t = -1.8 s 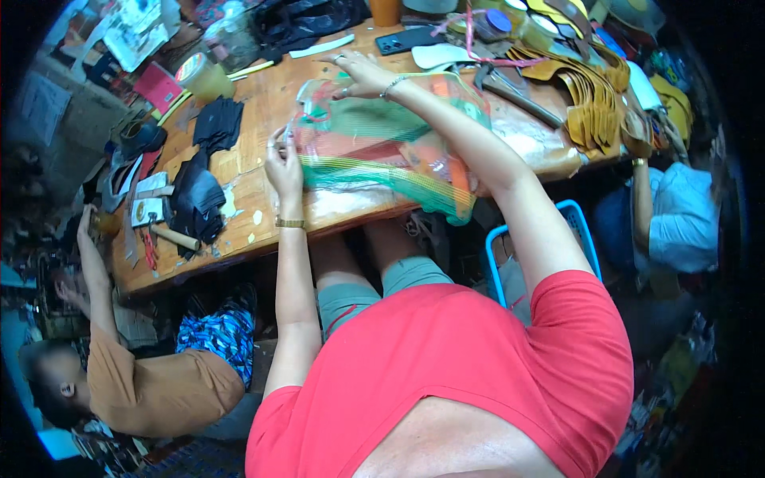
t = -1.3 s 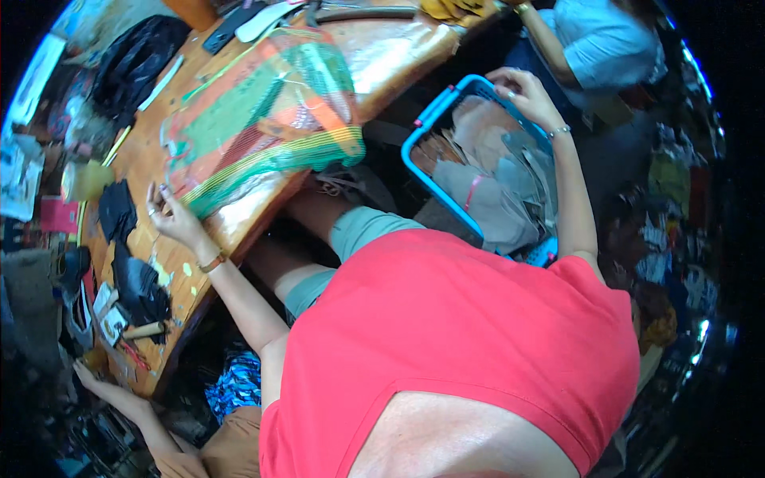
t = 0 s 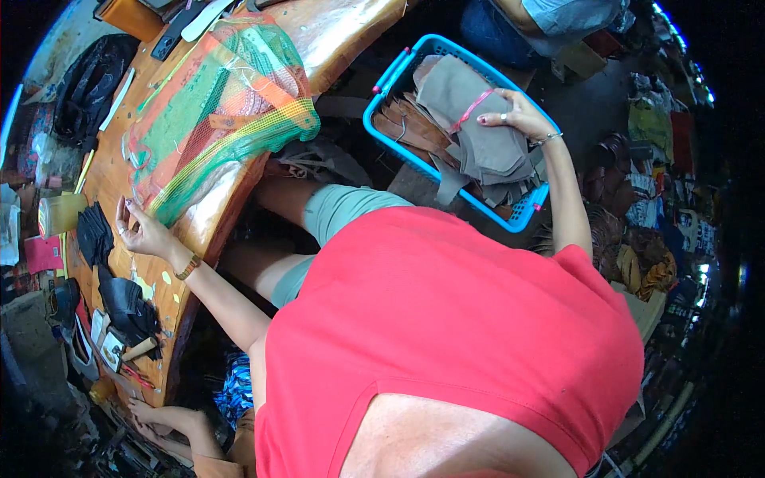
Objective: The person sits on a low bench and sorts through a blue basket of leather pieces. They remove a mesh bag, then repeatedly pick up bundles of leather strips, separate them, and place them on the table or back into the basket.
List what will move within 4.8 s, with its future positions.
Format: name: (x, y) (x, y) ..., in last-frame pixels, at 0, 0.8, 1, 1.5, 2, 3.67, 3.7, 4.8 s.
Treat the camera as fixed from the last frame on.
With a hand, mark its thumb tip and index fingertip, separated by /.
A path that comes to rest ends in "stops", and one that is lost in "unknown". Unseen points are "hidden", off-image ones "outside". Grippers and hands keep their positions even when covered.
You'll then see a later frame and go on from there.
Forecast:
grey leather bundle with pink tie: (471, 117) (459, 130) (464, 127) (457, 126) (457, 129) (525, 118) (526, 116) (522, 97)
left hand: (128, 200)/(124, 198) (123, 207)/(117, 204) (137, 201)/(131, 196) (173, 186)/(168, 179) (215, 164)/(211, 155) (432, 101)/(410, 89) (429, 97)/(403, 89) (413, 94)/(400, 79)
right hand: (481, 121)/(480, 98) (461, 124)/(476, 102) (443, 193)/(459, 174) (486, 180)/(479, 175) (456, 140)/(472, 96) (516, 105)/(524, 82) (509, 101)/(513, 79) (466, 99)/(458, 87)

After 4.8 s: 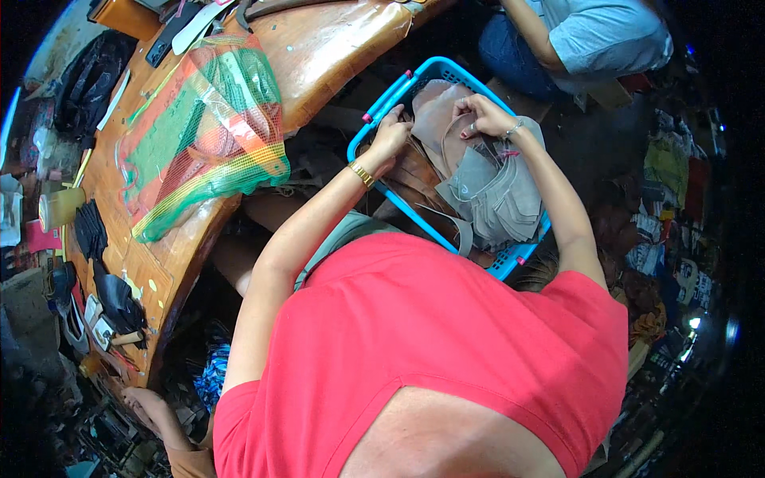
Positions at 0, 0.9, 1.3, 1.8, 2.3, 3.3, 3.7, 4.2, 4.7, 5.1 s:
left hand: (410, 124)/(399, 103) (414, 132)/(414, 104) (413, 178)/(428, 113) (375, 148)/(386, 108) (361, 184)/(357, 135) stops
right hand: (466, 137)/(459, 123) (470, 125)/(463, 101) (449, 173)/(438, 148) (396, 170)/(398, 132) (378, 175)/(399, 118) (404, 159)/(406, 122) (399, 162)/(407, 118) (391, 171)/(397, 122) (393, 168)/(401, 121) (390, 161)/(397, 124)

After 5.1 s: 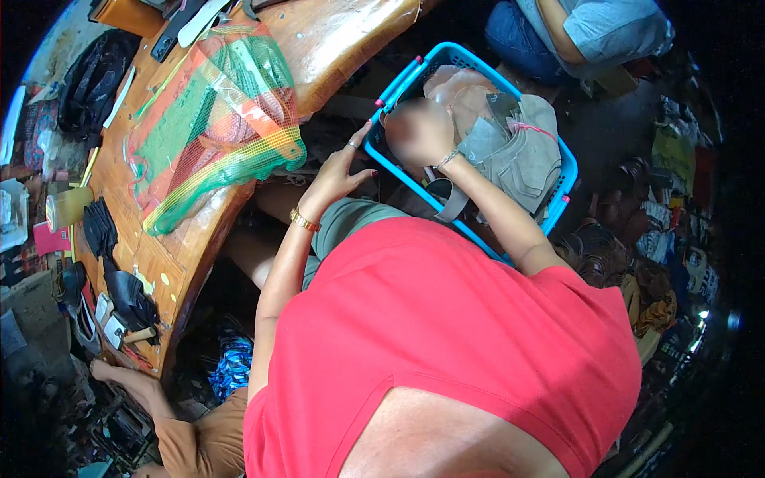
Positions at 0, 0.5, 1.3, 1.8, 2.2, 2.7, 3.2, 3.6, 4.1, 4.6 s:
bunch of brown leather strips: (424, 167) (426, 147) (426, 140) (431, 139) (428, 139) (431, 142) (434, 142) (446, 153) (452, 159) (462, 171)
left hand: (375, 173)/(368, 121) (370, 163)/(371, 124) (412, 126)/(408, 120) (418, 118)/(424, 110) (412, 116)/(412, 108) (415, 116)/(419, 104) (418, 126)/(414, 111) (431, 135)/(428, 111) (438, 143)/(432, 110) (451, 145)/(449, 102)
right hand: (402, 146)/(407, 110) (420, 133)/(428, 111) (431, 133)/(444, 113) (433, 134)/(444, 113) (431, 135)/(447, 107) (426, 138)/(433, 108) (438, 139)/(445, 113) (456, 143)/(464, 122) (449, 148)/(465, 115) (466, 153)/(487, 108)

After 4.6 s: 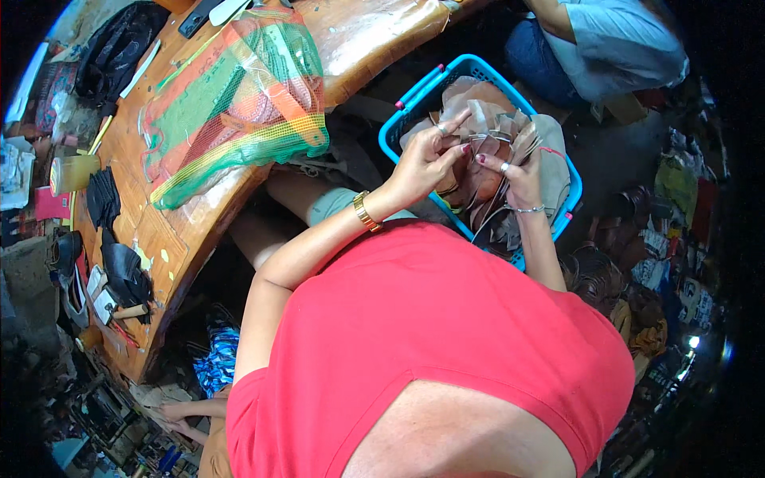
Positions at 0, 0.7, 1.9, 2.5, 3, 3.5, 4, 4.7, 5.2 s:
bunch of brown leather strips: (483, 170) (479, 167) (481, 133) (481, 98) (469, 100) (461, 84) (364, 77) (360, 127) (370, 125)
flared grey leather piece: hidden hidden hidden hidden hidden hidden (438, 128) (381, 95) (464, 76)
left hand: (468, 151)/(469, 110) (469, 135)/(470, 102) (454, 77)/(458, 71) (399, 4)/outside (446, 32)/(461, 11) (483, 123)/(476, 41) (386, 62)/(383, 47) (344, 81)/(358, 28) (348, 83)/(374, 61)
right hand: (481, 160)/(503, 119) (474, 149)/(490, 104) (488, 96)/(487, 55) (490, 29)/outside (467, 27)/outside (455, 10)/outside (397, 65)/outside (419, 125)/(417, 97) (494, 70)/(491, 66)

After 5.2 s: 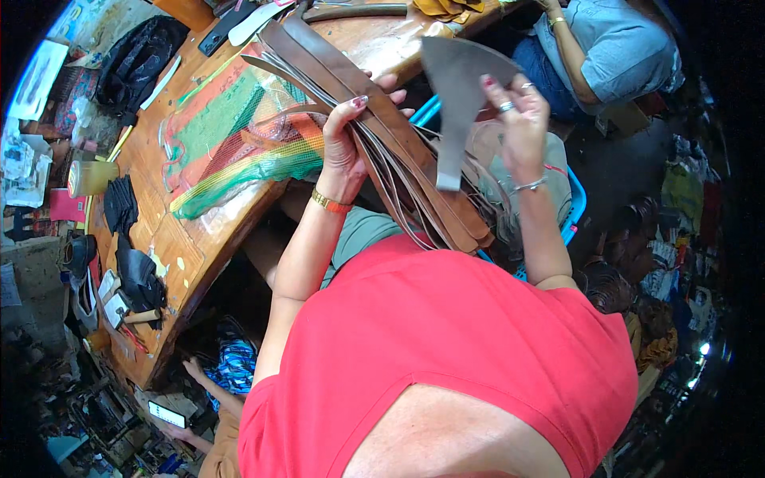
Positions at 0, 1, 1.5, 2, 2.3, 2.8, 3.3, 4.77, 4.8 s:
bunch of brown leather strips: (377, 137) (240, 217) (214, 243) (208, 228) (209, 231) (205, 236) (212, 237) (198, 207) (197, 222)
flared grey leather piece: (460, 90) (504, 127) (504, 127) (504, 127) (504, 127) (504, 127) (504, 127) hidden hidden
yellow tie strip: hidden hidden hidden hidden hidden hidden (441, 202) (375, 100) (364, 105)
left hand: (355, 99)/(378, 79) (150, 213)/(147, 168) (140, 236)/(141, 196) (153, 223)/(154, 197) (157, 225)/(159, 198) (152, 233)/(154, 200) (157, 232)/(158, 200) (195, 237)/(192, 181) (198, 238)/(196, 179)
right hand: (487, 83)/(484, 79) (462, 159)/(457, 131) (472, 159)/(455, 138) (470, 193)/(456, 187) (477, 206)/(474, 205) (480, 223)/(476, 216) (456, 214)/(458, 207) (293, 13)/(262, 9) (272, 23)/(239, 22)

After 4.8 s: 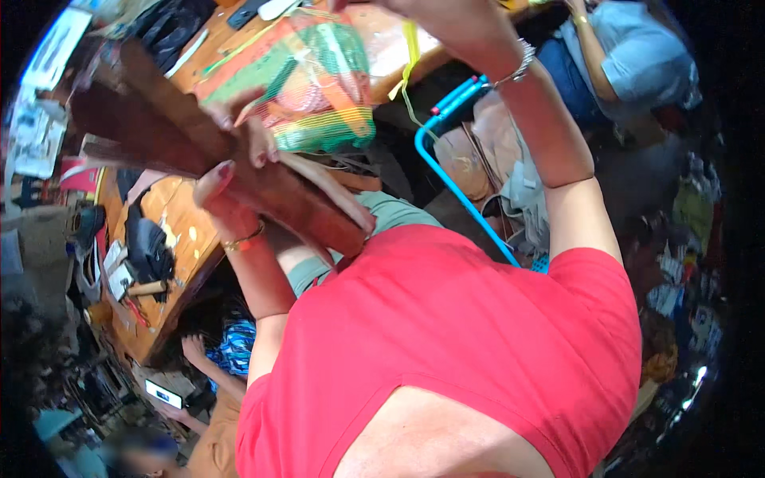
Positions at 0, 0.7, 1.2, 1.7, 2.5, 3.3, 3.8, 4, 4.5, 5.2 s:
bunch of brown leather strips: (221, 161) (137, 217) (84, 228) (185, 147) (196, 158) (196, 159) (194, 166) (197, 158) stops
yellow tie strip: (410, 54) (193, 154) (151, 157) (167, 142) (187, 126) (199, 131) (184, 153) (187, 151) (183, 155) (179, 156)
left hand: (220, 176)/(227, 118) (151, 200)/(133, 178) (109, 206)/(102, 206) (203, 169)/(173, 138) (216, 136)/(201, 119) (177, 158)/(174, 162) (202, 160)/(186, 151) (202, 156)/(188, 148) (191, 147)/(192, 140) (189, 158)/(177, 155)
right hand: outside (231, 130)/(215, 127) (214, 117)/(224, 116) (229, 125)/(220, 123) (200, 151)/(202, 142) (195, 118)/(197, 112) (201, 165)/(198, 162) (220, 187)/(219, 186) (177, 149)/(178, 145) (179, 143)/(176, 138)

